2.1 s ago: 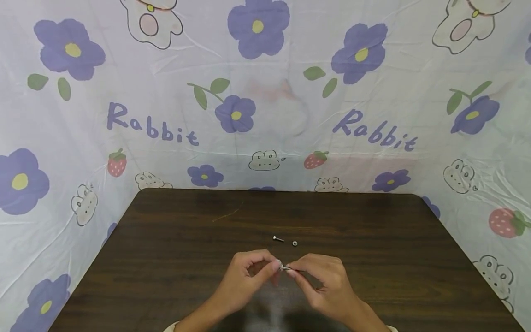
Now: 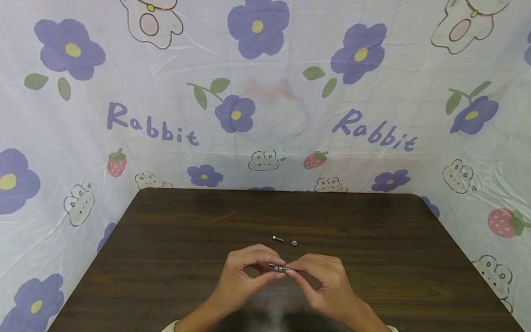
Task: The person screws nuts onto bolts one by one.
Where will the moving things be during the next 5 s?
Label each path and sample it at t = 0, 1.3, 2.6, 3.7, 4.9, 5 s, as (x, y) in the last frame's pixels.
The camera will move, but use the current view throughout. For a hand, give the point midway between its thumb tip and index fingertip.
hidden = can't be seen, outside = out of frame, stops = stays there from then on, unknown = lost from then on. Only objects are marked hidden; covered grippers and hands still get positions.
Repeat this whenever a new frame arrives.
silver bolt: (283, 269) (283, 267) (282, 268) (282, 268) (272, 265) (269, 267)
silver hex nut: (280, 268) (280, 267) (279, 268) (279, 268) (269, 265) (266, 266)
left hand: (284, 260) (285, 260) (284, 260) (283, 260) (272, 253) (270, 256)
right hand: (290, 263) (290, 261) (290, 262) (290, 261) (279, 259) (277, 261)

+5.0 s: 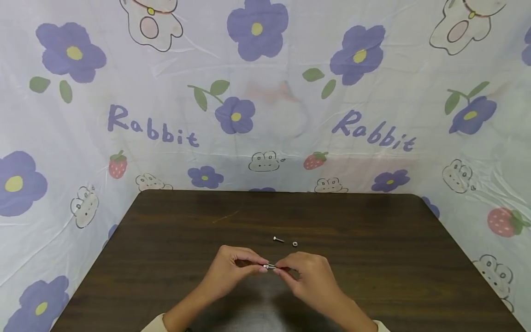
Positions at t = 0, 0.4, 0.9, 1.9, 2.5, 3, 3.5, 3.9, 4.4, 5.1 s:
silver bolt: (270, 267) (259, 278) (249, 284) stops
silver hex nut: (267, 267) (255, 277) (246, 283) hidden (245, 284) stops
silver bolt: (270, 264) (270, 264) (270, 264) (270, 264) (270, 264) (270, 264) (270, 263) (270, 264) (268, 257) (270, 239)
silver hex nut: hidden hidden (298, 267) (298, 267) (298, 267) (298, 267) (298, 267) hidden hidden (292, 248)
left hand: (271, 256) (261, 267) (253, 273) (254, 273) (272, 257) (277, 255) (273, 256) (273, 256) (271, 250) (270, 232)
right hand: (278, 261) (268, 271) (259, 277) (258, 276) (286, 263) (304, 259) (299, 262) (298, 260) (299, 261) (293, 243)

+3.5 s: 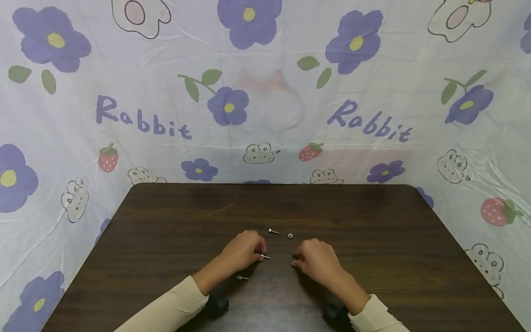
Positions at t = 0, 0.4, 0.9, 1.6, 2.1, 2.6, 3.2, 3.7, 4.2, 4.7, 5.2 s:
silver bolt: (265, 256) (265, 258) (263, 250) (264, 233) (269, 232) (272, 234) (273, 232) (273, 233) stops
silver hex nut: (294, 259) hidden hidden (287, 241) (280, 236) (279, 235) (278, 232) (278, 233) (276, 237) stops
left hand: (269, 249) (268, 249) (266, 243) (266, 226) (269, 225) (272, 228) stops
right hand: (295, 254) (293, 253) (295, 253) (289, 236) (283, 231) (283, 230) (282, 226) (280, 229) (281, 235) (282, 230) (279, 232)

